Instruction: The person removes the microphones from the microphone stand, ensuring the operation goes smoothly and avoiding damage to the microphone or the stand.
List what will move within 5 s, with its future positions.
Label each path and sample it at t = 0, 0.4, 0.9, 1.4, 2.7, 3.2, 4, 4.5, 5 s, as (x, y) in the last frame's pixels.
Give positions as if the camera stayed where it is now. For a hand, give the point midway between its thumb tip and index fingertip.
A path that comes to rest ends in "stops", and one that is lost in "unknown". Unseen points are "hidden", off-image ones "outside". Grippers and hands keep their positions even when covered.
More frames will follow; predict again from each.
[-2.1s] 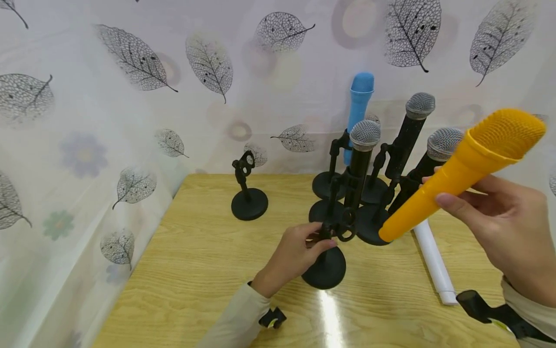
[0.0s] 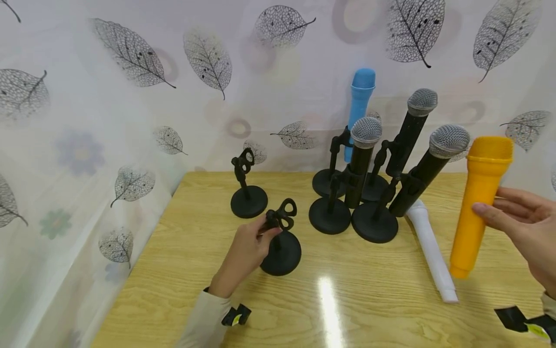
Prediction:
orange microphone: (479, 203) (475, 208) (470, 218) (466, 228) (453, 249) stops
black microphone stand: (280, 236) (267, 232) (257, 229) (244, 226) (235, 222) stops
left hand: (281, 229) (268, 225) (255, 222) (239, 219) (229, 211) (229, 210) (231, 230) (269, 245) (299, 214)
right hand: (483, 192) (482, 195) (478, 205) (471, 214) (456, 233) (454, 233) (463, 228) (451, 233) (420, 246)

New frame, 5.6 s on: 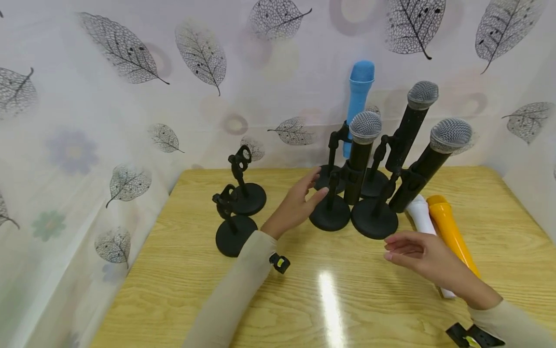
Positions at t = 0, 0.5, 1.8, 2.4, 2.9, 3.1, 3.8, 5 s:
black microphone with silver mesh head: (359, 159) (359, 159) (353, 173) (350, 183) (347, 190) stops
black microphone stand: (331, 197) (332, 197) (326, 211) (322, 221) (319, 229) (319, 232) stops
left hand: (324, 178) (339, 174) (333, 189) (330, 200) (327, 208) (326, 211) stops
right hand: (386, 248) (369, 242) (367, 217) (359, 194) (342, 193) (340, 197) (339, 199) (343, 194)

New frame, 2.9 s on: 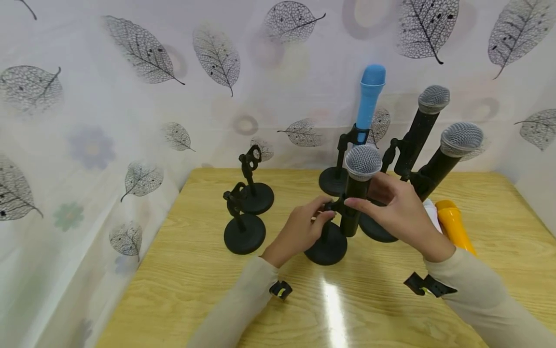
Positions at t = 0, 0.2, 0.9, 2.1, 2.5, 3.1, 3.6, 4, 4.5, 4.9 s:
black microphone with silver mesh head: (356, 191) (355, 193) (356, 195) (357, 191) (360, 189) (362, 184) (365, 179) (369, 174) (374, 169) (378, 167)
right hand: (351, 193) (349, 197) (349, 200) (352, 195) (355, 193) (357, 189) (359, 185) (363, 181) (370, 176) (375, 174)

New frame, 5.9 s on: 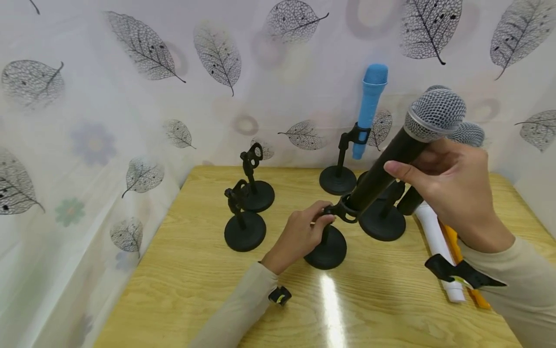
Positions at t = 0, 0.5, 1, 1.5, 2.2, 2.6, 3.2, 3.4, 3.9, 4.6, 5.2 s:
black microphone with silver mesh head: (400, 154) (405, 151) (449, 118) (487, 126) (510, 162) (518, 170) (523, 188) (525, 196) (511, 218) (499, 245) (494, 255)
black microphone stand: (327, 233) (327, 233) (326, 233) (326, 233) (317, 218) (311, 208) (304, 197) (303, 194) (300, 187) (298, 182) (297, 180)
left hand: (335, 214) (335, 213) (334, 213) (334, 213) (323, 198) (315, 186) (306, 171) (304, 169) (302, 163) (299, 157) (299, 155)
right hand: (394, 158) (398, 152) (439, 123) (470, 122) (504, 148) (513, 154) (521, 169) (528, 171) (510, 190) (500, 220) (492, 230)

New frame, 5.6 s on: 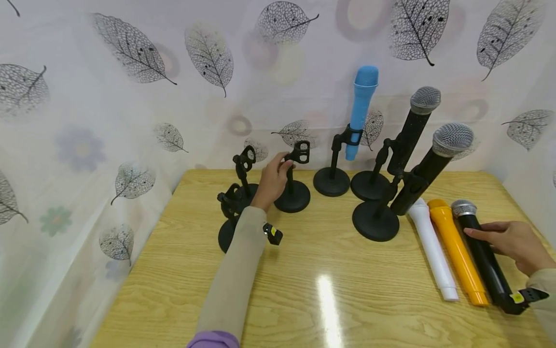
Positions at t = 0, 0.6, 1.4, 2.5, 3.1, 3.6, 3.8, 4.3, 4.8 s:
black microphone with silver mesh head: (483, 253) (482, 253) (495, 249) stops
blue microphone: (360, 111) (360, 111) (360, 111) (360, 111) (360, 111) (359, 113) (359, 115) (359, 119) (360, 126)
black microphone stand: (334, 164) (334, 164) (334, 164) (334, 164) (334, 164) (334, 166) (334, 168) (333, 174) (334, 181)
left hand: (292, 156) (293, 156) (304, 196) (331, 162) (338, 152) (338, 156) (338, 159) (337, 167) (337, 174)
right hand: (480, 228) (482, 227) (479, 218) (407, 240) (382, 253) (379, 254) (377, 254) (371, 252) (371, 251)

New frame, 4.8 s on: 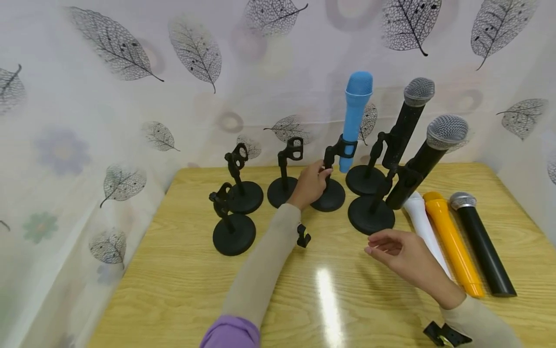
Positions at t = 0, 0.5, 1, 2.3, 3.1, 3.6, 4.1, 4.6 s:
blue microphone: (353, 120) (353, 127) (353, 135) (352, 155) (352, 168) (351, 176) (350, 181) (350, 183)
black microphone stand: (328, 177) (327, 185) (325, 194) (322, 213) (321, 225) (319, 233) (318, 238) (317, 240)
left hand: (332, 170) (331, 178) (330, 187) (329, 206) (326, 219) (325, 227) (324, 231) (325, 220)
right hand: (366, 247) (364, 244) (363, 243) (359, 219) (355, 189) (345, 185) (343, 189) (343, 192)

